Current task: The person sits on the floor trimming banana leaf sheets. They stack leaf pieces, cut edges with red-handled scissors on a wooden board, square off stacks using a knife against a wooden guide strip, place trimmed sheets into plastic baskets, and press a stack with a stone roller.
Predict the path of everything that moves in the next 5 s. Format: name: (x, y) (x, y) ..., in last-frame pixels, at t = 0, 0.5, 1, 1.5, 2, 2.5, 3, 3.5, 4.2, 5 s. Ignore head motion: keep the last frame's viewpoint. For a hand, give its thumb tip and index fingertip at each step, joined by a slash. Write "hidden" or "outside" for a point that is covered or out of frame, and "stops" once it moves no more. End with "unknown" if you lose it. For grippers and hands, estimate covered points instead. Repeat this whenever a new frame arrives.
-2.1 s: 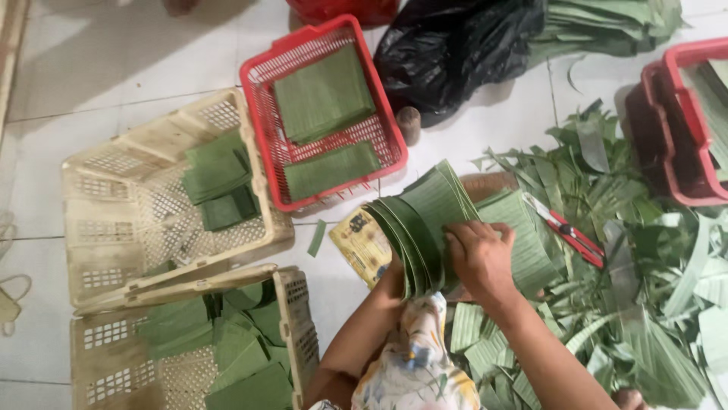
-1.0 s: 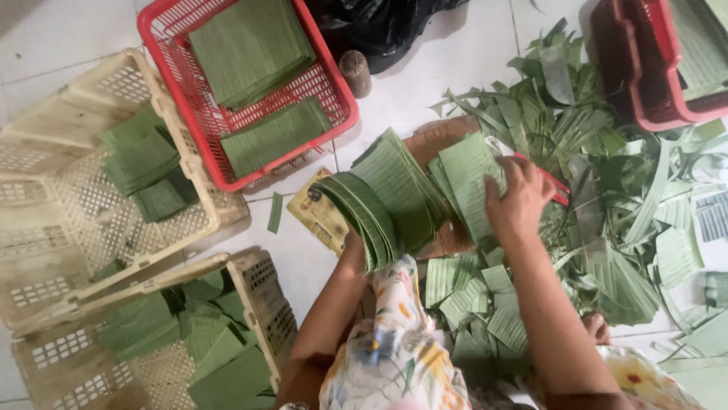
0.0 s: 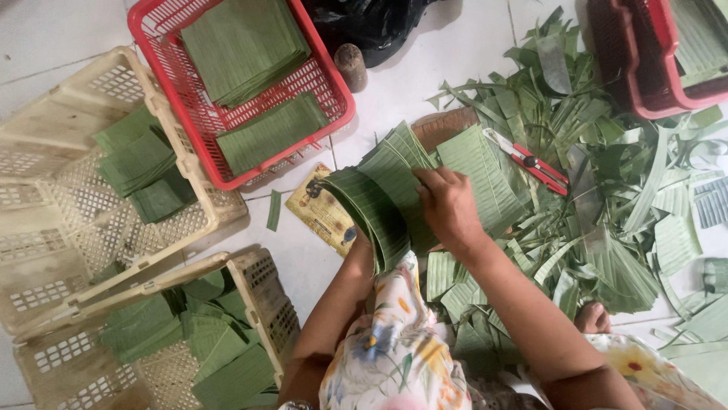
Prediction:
curved stack of banana leaf sheets: (384, 194) (371, 206) (356, 205) (367, 193) (367, 200) (369, 198) (376, 192) stops
flat stack of banana leaf sheets: (480, 180) (480, 180) (439, 182) (461, 194) (461, 194) (450, 180) (470, 183) stops
left hand: (364, 183)/(390, 175) (348, 196)/(370, 195) (337, 195)/(362, 194) (352, 194)/(378, 192) (350, 195)/(378, 193) (339, 197)/(368, 192) (346, 197)/(375, 190) (347, 196)/(376, 188) (347, 194)/(374, 188) (353, 196)/(378, 190)
right hand: (419, 189)/(414, 172) (391, 218)/(390, 195) (460, 187)/(471, 159) (377, 231)/(377, 200) (412, 206)/(400, 189) (469, 186)/(466, 168) (387, 233)/(383, 206) (376, 240)/(387, 212) (384, 233)/(387, 208) (393, 220)/(387, 206)

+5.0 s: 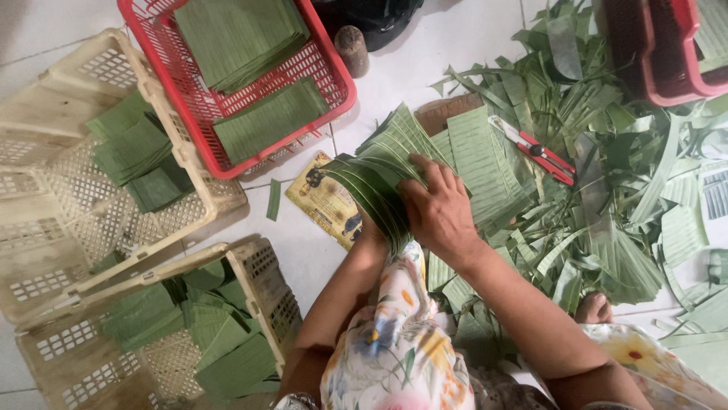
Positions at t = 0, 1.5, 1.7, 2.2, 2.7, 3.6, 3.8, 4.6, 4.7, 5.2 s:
curved stack of banana leaf sheets: (387, 173) (405, 169) (404, 168) (400, 167) (402, 168) (405, 165) (408, 166) (399, 163) (397, 165) (417, 177)
left hand: (363, 179)/(388, 173) (377, 179)/(400, 175) (377, 178)/(398, 176) (373, 177)/(403, 172) (367, 179)/(389, 179) (361, 180)/(392, 174) (358, 173)/(389, 173) (356, 177)/(394, 164) (358, 173)/(393, 163) (391, 172)/(414, 161)
right hand: (408, 199)/(402, 185) (408, 206)/(417, 178) (407, 204)/(416, 171) (391, 204)/(407, 174) (402, 198)/(400, 179) (408, 217)/(411, 187) (415, 206)/(409, 180) (413, 195)/(422, 192) (429, 186)/(439, 190) (472, 177)/(512, 135)

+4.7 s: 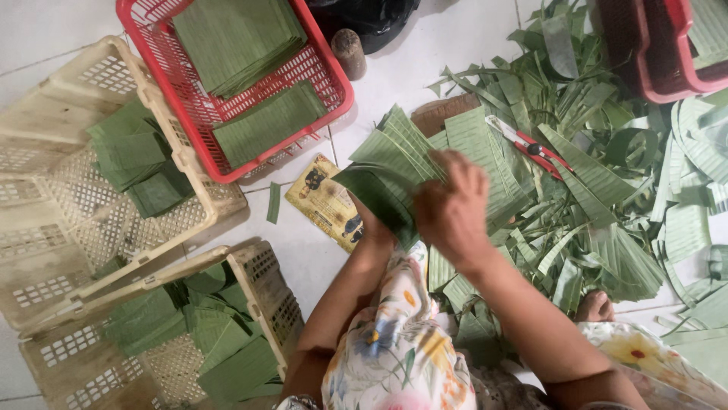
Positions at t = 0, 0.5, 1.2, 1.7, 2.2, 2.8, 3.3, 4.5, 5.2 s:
curved stack of banana leaf sheets: (389, 171) (411, 181) (357, 178) (338, 185) (328, 188) stops
flat stack of banana leaf sheets: (483, 159) (483, 159) (464, 156) (460, 165) (457, 171) (450, 172) (462, 171) (472, 171) (471, 165)
yellow printed packet: (324, 203) (324, 203) (324, 203) (293, 210) (295, 222) stops
left hand: (352, 178)/(387, 168) (384, 176)/(407, 165) (355, 174)/(337, 161) (336, 176)/(315, 167) (392, 179)/(369, 144) (424, 176)/(422, 158) (426, 173)/(424, 161) (433, 148)/(429, 116) (432, 143)/(431, 113)
right hand: (420, 193)/(431, 197) (465, 182)/(504, 140) (453, 190)/(498, 143) (458, 192)/(496, 151) (466, 184)/(485, 163) (470, 183)/(467, 160) (495, 182)/(495, 164) (467, 198)/(483, 177) (465, 197)/(484, 173)

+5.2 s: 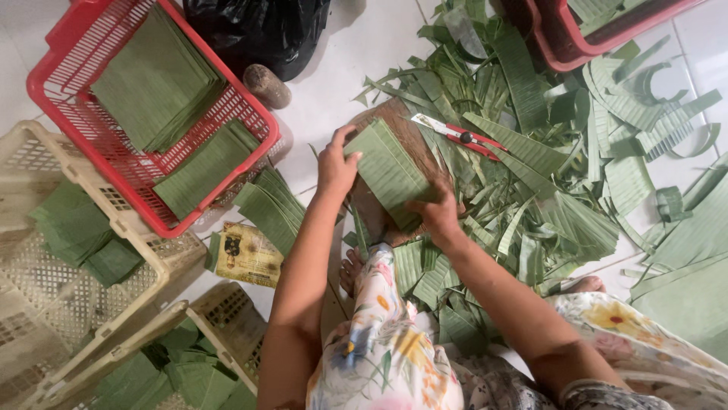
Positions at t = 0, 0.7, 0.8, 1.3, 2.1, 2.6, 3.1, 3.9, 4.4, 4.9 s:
metal ruler: hidden hidden hidden (529, 123) (547, 108) (386, 166) (389, 173) stops
left hand: (360, 154)/(351, 126) (396, 192)/(374, 156) (398, 196)/(374, 157) (405, 202)/(378, 160) (405, 216)/(372, 157) (406, 220)/(368, 156) (397, 223)/(375, 154) (397, 218)/(376, 154) (401, 209)/(379, 153) (403, 210)/(378, 153)
right hand: (404, 200)/(419, 172) (539, 159)/(547, 145) (532, 173)/(550, 151) (547, 200)/(580, 166) (558, 180)/(564, 178) (422, 223)/(424, 224) (424, 223)/(429, 225) stops

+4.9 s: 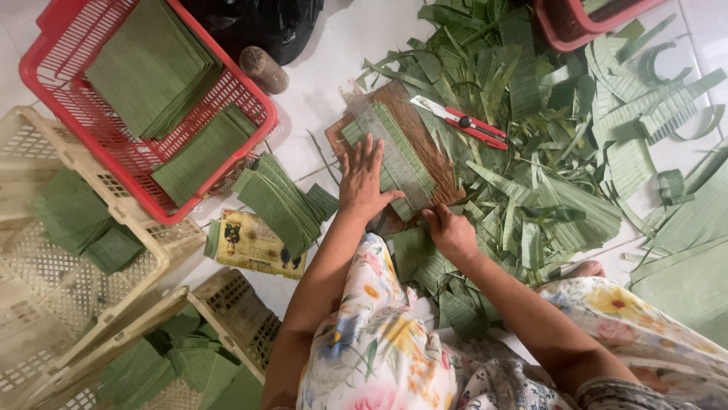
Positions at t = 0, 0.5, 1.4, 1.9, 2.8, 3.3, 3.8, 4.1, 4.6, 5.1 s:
flat stack of banana leaf sheets: (389, 159) (390, 158) (389, 158) (385, 156) (381, 156) (386, 159) (381, 152) (378, 150) (383, 160) (381, 155)
red utility knife: (463, 122) (463, 122) (496, 131) (416, 145) (399, 143) (458, 236) (400, 140) (390, 128) (445, 215) (410, 156)
metal ruler: (391, 157) (401, 168) (400, 169) (400, 170) (401, 176) stops
right hand: (426, 212)/(433, 215) (454, 191)/(459, 188) (496, 146)/(506, 135) (418, 167)/(428, 161) (398, 162)/(410, 152) (456, 251)/(466, 241) (398, 156)/(412, 148) (388, 144)/(401, 135) (446, 235)/(453, 224) (406, 177)/(415, 165)

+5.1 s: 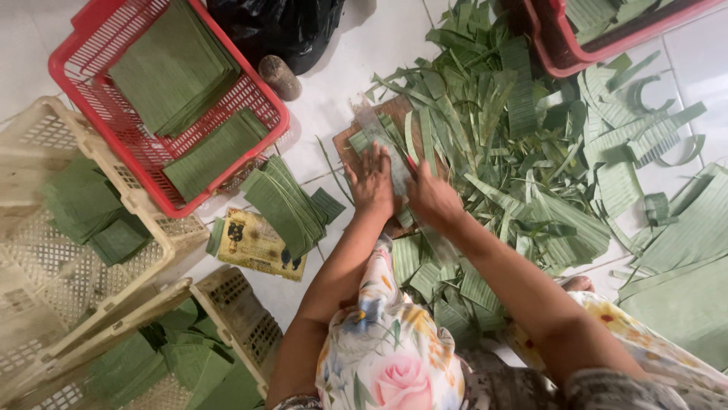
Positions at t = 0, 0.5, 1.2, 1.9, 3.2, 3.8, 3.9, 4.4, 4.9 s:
red utility knife: (411, 165) (395, 142) (452, 222) (435, 177) (473, 165) stops
metal ruler: (404, 184) (401, 184) (404, 184) (405, 182) (429, 118) (430, 144) stops
left hand: (402, 195)/(382, 143) (403, 198)/(382, 147) (405, 201)/(381, 146) (404, 200)/(381, 147) (404, 202)/(376, 143) (399, 204)/(368, 148) (398, 205)/(368, 150) (389, 205)/(364, 150) (396, 206)/(362, 151)
right hand: (406, 184)/(415, 175) (394, 158)/(406, 151) (451, 244)/(462, 229) (431, 191)/(441, 182) (427, 175)/(432, 148) (385, 171)/(405, 156) (384, 174)/(402, 157) (382, 175)/(398, 152) (378, 163)/(400, 142)

